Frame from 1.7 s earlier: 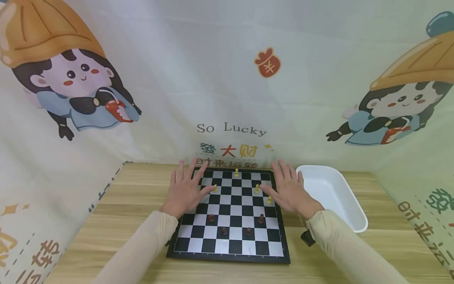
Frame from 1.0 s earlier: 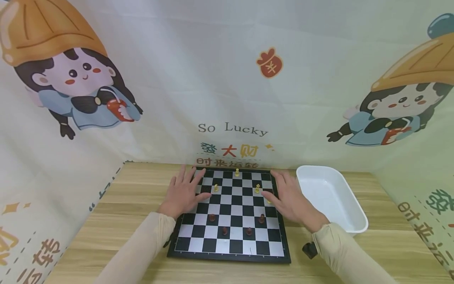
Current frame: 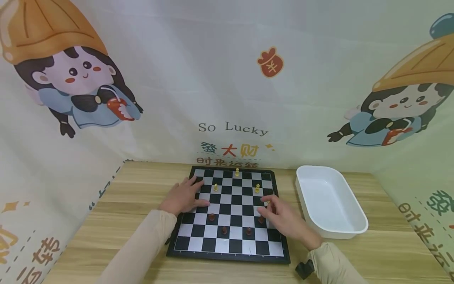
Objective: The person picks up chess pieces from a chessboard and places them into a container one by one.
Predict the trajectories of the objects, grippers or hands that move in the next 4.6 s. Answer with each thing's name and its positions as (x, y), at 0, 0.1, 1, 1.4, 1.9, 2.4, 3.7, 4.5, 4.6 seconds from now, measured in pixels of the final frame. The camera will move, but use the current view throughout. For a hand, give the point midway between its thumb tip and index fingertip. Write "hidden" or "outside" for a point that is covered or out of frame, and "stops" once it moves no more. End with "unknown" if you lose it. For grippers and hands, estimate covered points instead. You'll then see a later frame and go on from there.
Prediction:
dark brown chess piece: (261, 219) (261, 219) (262, 218) (262, 218) (263, 218) (263, 217) (278, 198) (314, 185) (319, 184)
right hand: (251, 200) (251, 202) (251, 213) (251, 215) (251, 214) (251, 213) (265, 197) (295, 187) (300, 186)

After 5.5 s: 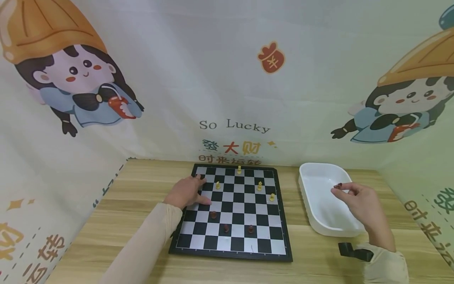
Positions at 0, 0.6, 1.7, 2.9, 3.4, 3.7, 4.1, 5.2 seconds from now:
dark brown chess piece: (338, 186) (308, 191) stops
right hand: (320, 186) (323, 183) (297, 183) (255, 202) (245, 212) (242, 217) (242, 219) (242, 224)

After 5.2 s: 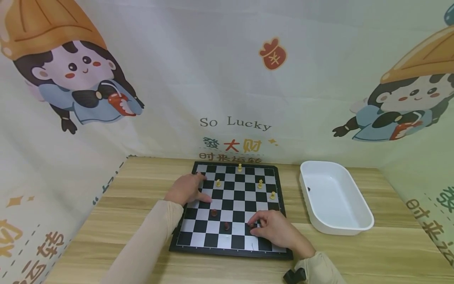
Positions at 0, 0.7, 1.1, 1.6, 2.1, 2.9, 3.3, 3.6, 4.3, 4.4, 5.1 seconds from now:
dark brown chess piece: (253, 226) (252, 226) (252, 226) (253, 224) (256, 218) (274, 201) (286, 193) (291, 190) (316, 181) (318, 180) (338, 180)
right hand: (242, 222) (243, 222) (242, 222) (244, 220) (247, 214) (264, 199) (275, 193) (279, 190) (302, 180) (305, 179) (321, 179)

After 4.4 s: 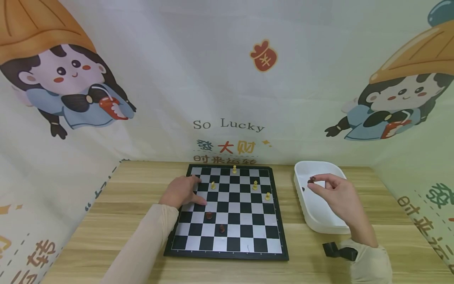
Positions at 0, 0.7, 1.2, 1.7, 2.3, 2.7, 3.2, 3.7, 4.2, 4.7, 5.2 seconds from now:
dark brown chess piece: (311, 180) (331, 179) (332, 179) (309, 206) stops
right hand: (299, 180) (315, 179) (316, 178) (316, 175) (301, 177) (292, 180) (271, 188) (247, 196) (236, 201) (224, 209) (214, 218)

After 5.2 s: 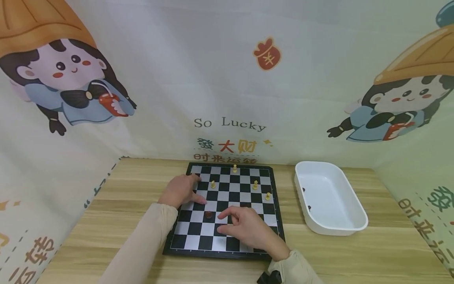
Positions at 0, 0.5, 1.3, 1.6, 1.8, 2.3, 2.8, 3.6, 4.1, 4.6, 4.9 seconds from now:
dark brown chess piece: (221, 227) (221, 227) (222, 228) (222, 228) (222, 228) (222, 228) (222, 227) (240, 206) (256, 194) (281, 181) (295, 177)
right hand: (214, 217) (212, 222) (217, 224) (216, 224) (216, 224) (216, 224) (217, 223) (232, 203) (247, 193) (270, 182) (284, 177)

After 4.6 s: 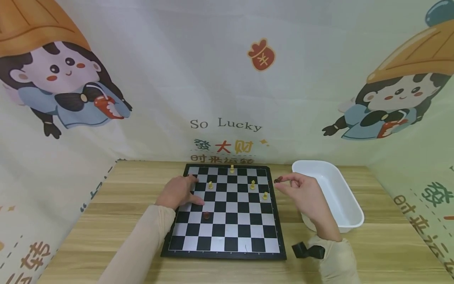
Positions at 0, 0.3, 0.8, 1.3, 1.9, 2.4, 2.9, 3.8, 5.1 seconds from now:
dark brown chess piece: (278, 180) (292, 176) (308, 173) (324, 174) (324, 174) (305, 201) hidden hidden hidden
right hand: (267, 181) (280, 176) (296, 173) (310, 173) (310, 174) (314, 172) (313, 172) (273, 177) (221, 188)

